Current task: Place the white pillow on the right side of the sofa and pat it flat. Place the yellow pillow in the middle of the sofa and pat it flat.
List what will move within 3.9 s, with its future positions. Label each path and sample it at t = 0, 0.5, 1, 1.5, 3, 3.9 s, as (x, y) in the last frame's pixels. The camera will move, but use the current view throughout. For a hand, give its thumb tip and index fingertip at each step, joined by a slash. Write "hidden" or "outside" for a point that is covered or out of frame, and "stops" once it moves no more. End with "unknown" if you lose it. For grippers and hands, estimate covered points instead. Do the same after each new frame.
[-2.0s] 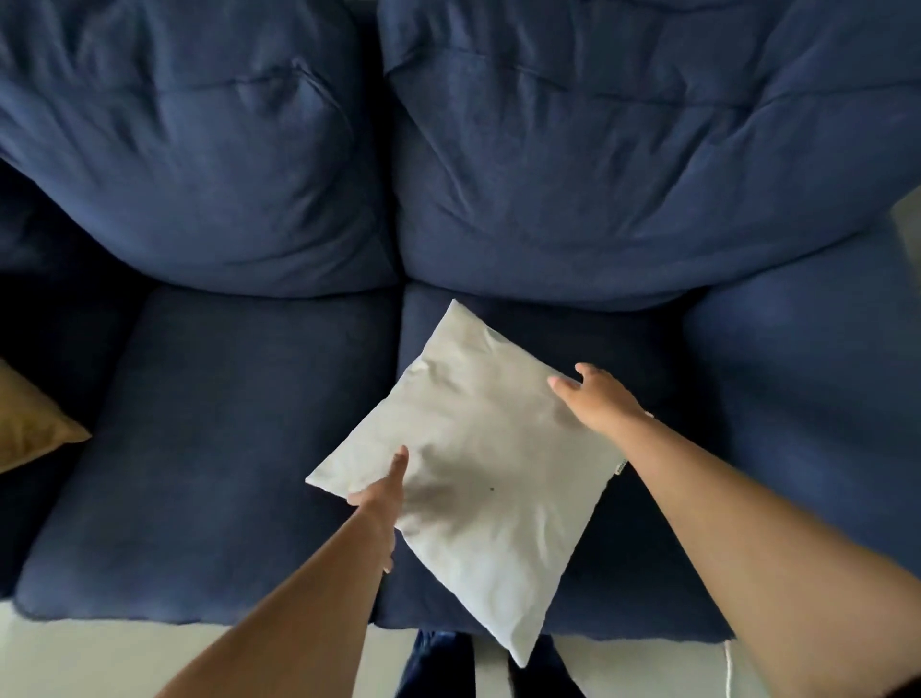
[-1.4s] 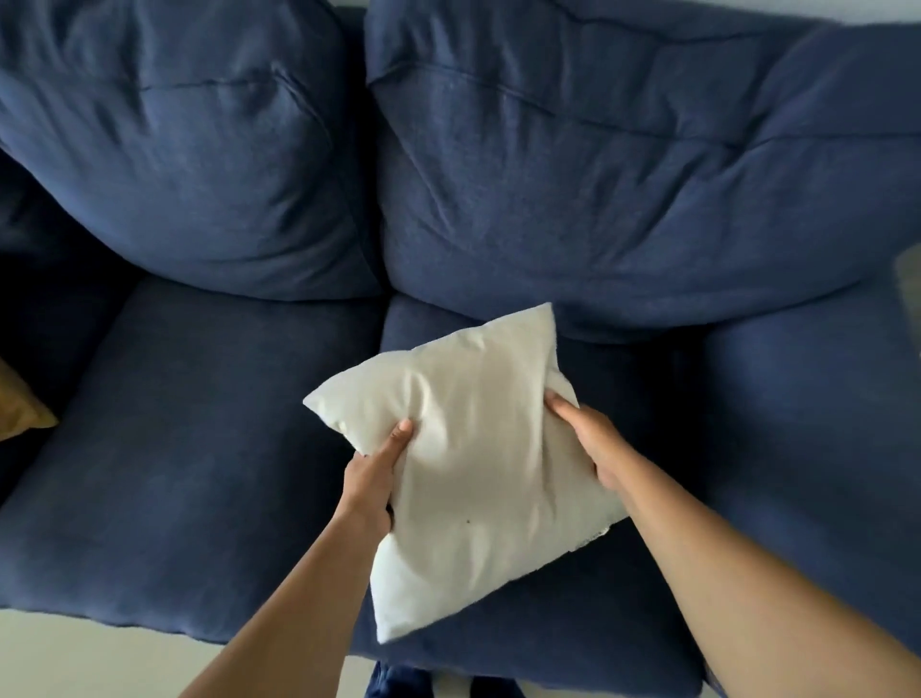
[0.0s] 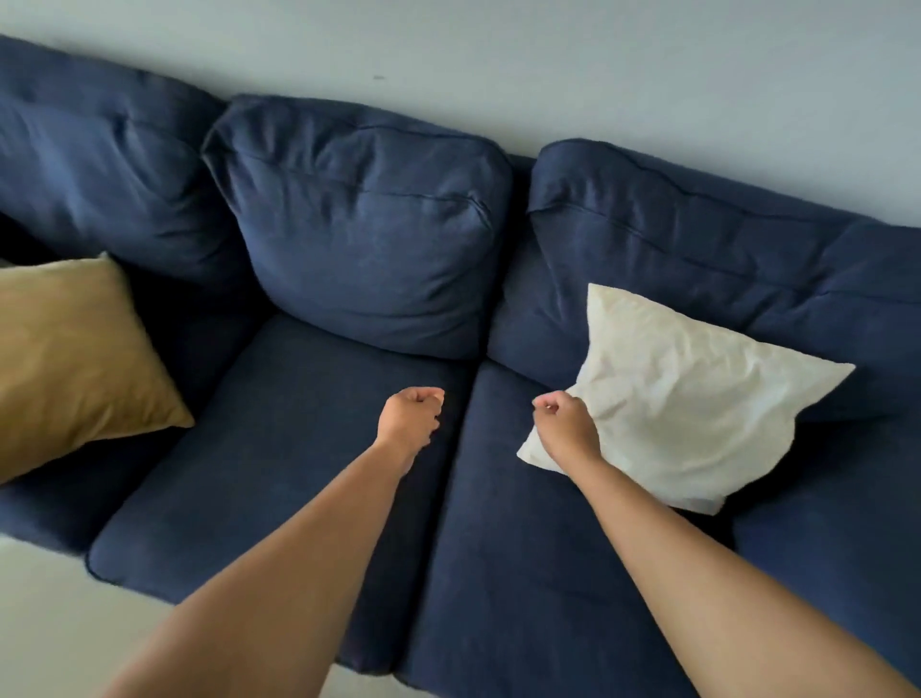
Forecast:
yellow pillow: (69, 360) (69, 360) (69, 360) (110, 424) (224, 303) (354, 347)
left hand: (433, 394)/(442, 392) (20, 464)/(16, 468) outside outside (44, 178)/(60, 147) (208, 205)/(201, 200)
right hand: (543, 409)/(531, 402) (198, 421)/(191, 425) (87, 355)/(100, 373) (66, 284)/(139, 301) (111, 182)/(108, 163) (338, 269)/(374, 243)

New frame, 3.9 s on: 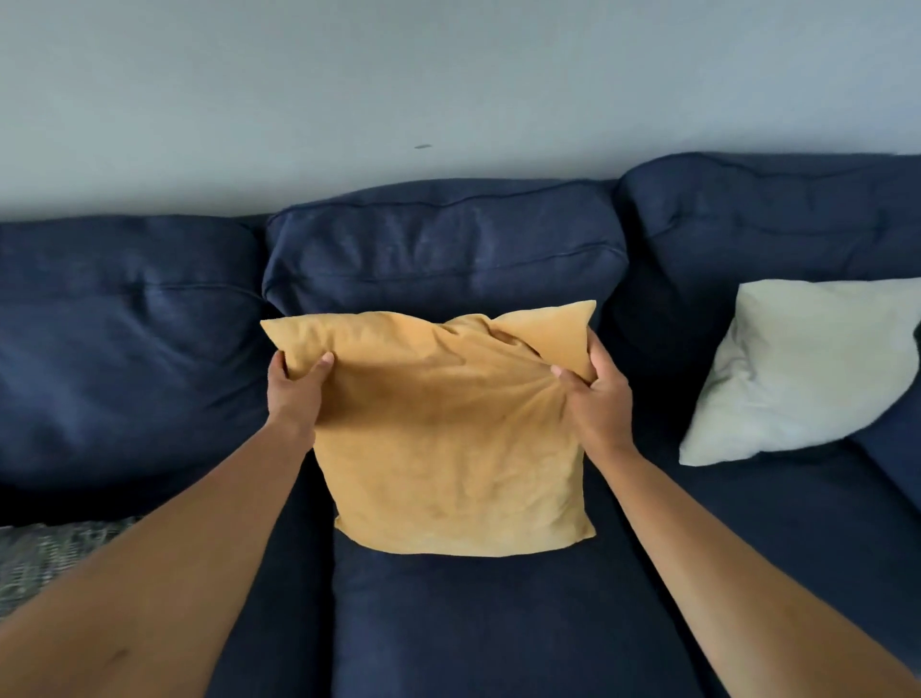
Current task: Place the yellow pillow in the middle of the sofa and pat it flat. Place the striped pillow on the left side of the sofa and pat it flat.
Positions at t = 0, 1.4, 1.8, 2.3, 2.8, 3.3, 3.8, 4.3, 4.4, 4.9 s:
yellow pillow: (449, 429) (464, 417) (470, 420) (461, 415) stops
black-and-white striped pillow: (43, 554) (43, 554) (43, 554) (43, 554) (43, 554) (43, 554) outside outside outside outside
left hand: (333, 351)/(296, 347) (335, 351)/(279, 313) (334, 360)/(317, 329) (236, 386)/(228, 361) outside outside outside outside outside outside
right hand: (559, 367)/(582, 325) (564, 328)/(603, 284) (602, 325)/(602, 281) (503, 345)/(511, 302) (137, 479)/(128, 465) outside outside outside outside (134, 421)/(160, 376)

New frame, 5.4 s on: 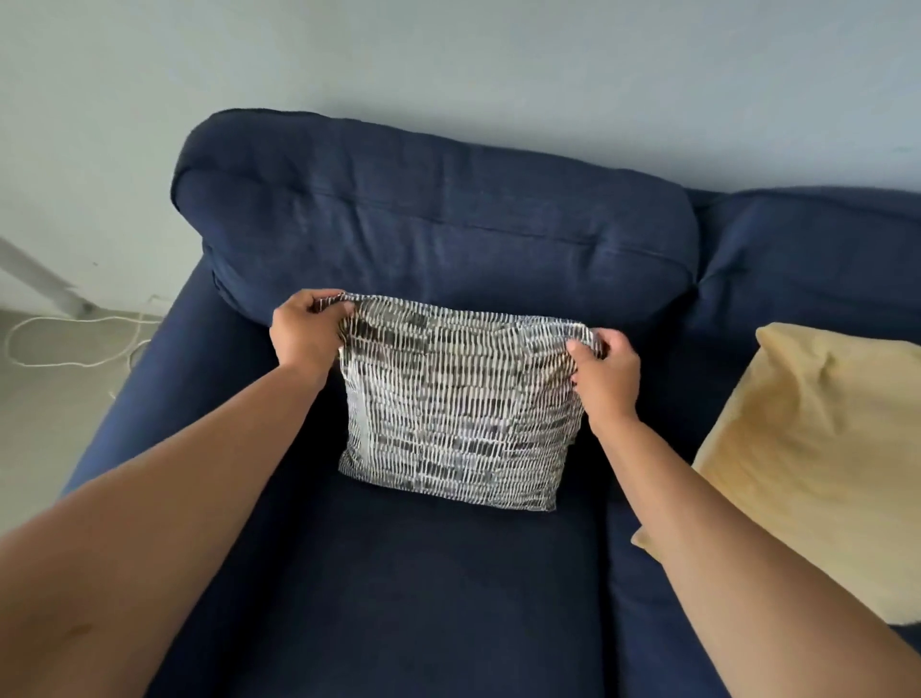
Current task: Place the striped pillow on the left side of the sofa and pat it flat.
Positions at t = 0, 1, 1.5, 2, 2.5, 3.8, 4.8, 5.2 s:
black-and-white striped pillow: (458, 403) (455, 382) (452, 401) (448, 393) (457, 387) (455, 393) (451, 389) (462, 385)
left hand: (346, 300)/(341, 295) (383, 340)/(308, 280) (359, 341)/(359, 339) (383, 331)/(359, 285) (420, 349)/(411, 305) (441, 373)/(437, 326) (378, 304)/(372, 267) (404, 330)/(391, 283)
right hand: (574, 339)/(583, 333) (547, 350)/(608, 295) (568, 352)/(590, 347) (549, 345)/(588, 312) (528, 360)/(554, 323) (479, 383)/(496, 335) (546, 325)/(561, 299) (554, 355)/(585, 318)

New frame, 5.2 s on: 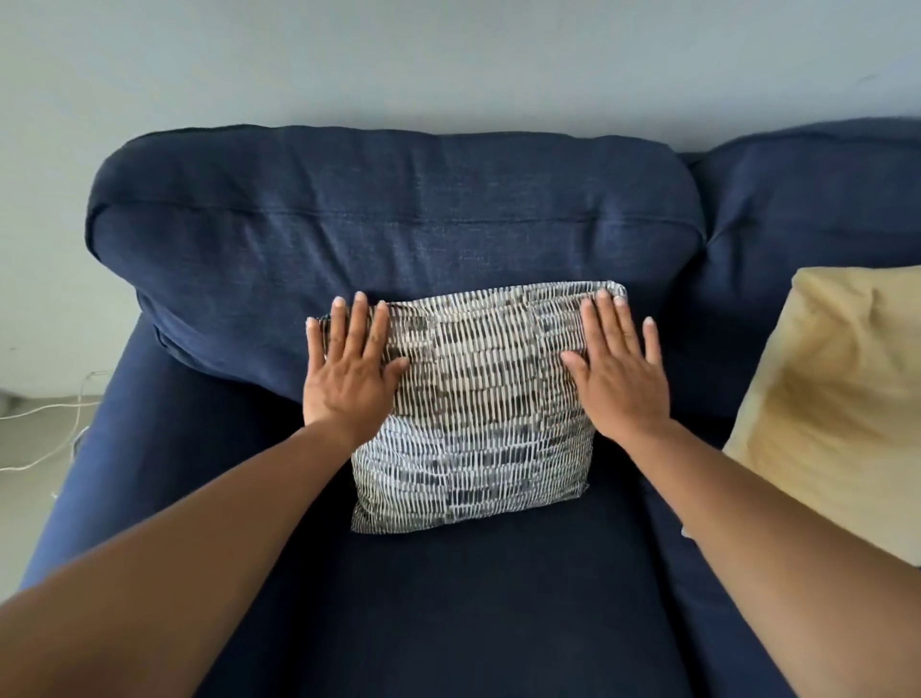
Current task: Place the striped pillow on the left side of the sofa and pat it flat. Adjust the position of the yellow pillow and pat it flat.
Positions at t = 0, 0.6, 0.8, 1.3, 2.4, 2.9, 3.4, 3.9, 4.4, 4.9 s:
yellow pillow: (842, 403) (842, 403) (842, 403) (911, 412) (865, 400) (867, 393) (850, 390) (817, 387) (800, 383) (785, 385)
left hand: (400, 354)/(373, 303) (543, 383)/(550, 360) (655, 383)/(657, 363) outside/(799, 323) outside outside outside/(899, 310) (857, 305)/(797, 267) (891, 366)/(834, 321) (895, 409)/(853, 355)
right hand: (572, 349)/(596, 303) (694, 378)/(693, 354) (859, 379)/(843, 358) outside outside outside outside outside outside outside

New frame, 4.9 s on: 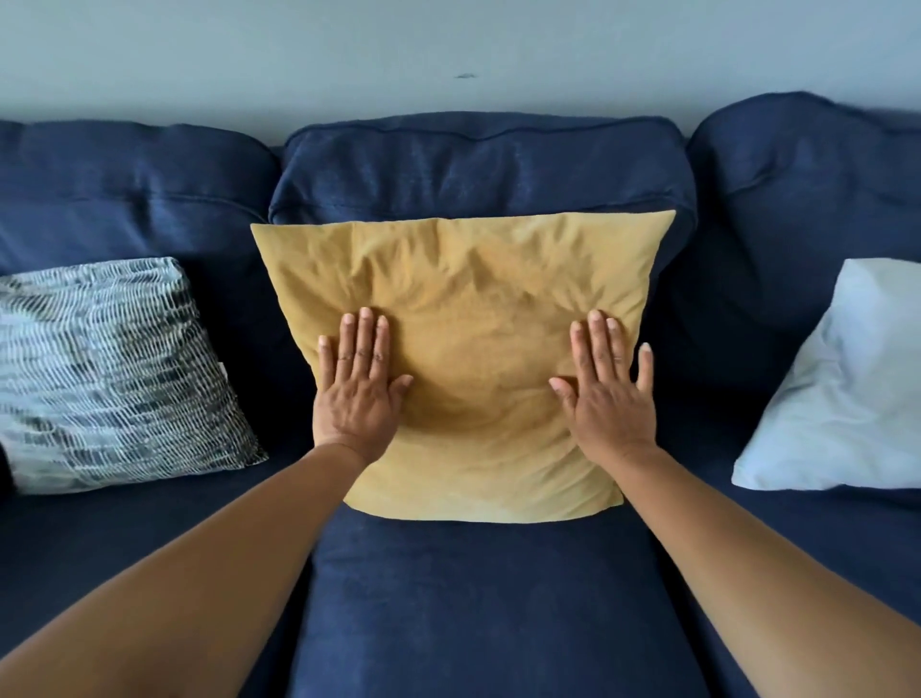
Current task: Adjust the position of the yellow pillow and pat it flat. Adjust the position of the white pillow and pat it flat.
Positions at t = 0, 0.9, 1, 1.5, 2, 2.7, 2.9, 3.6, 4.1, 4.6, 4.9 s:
white pillow: (852, 389) (852, 389) (852, 389) outside outside outside outside outside outside (914, 355) outside
yellow pillow: (472, 367) (440, 375) stops
left hand: (402, 373)/(374, 324) (671, 404)/(667, 376) (752, 396)/(729, 363) (909, 285)/(843, 269) (896, 281)/(878, 265) (893, 249)/(914, 243) (869, 261)/(878, 255) (920, 341)/(882, 299) outside (890, 392)/(869, 350) (864, 369)/(847, 329)
right hand: (558, 376)/(585, 326) (906, 419)/(882, 402) outside outside outside outside outside outside outside outside outside

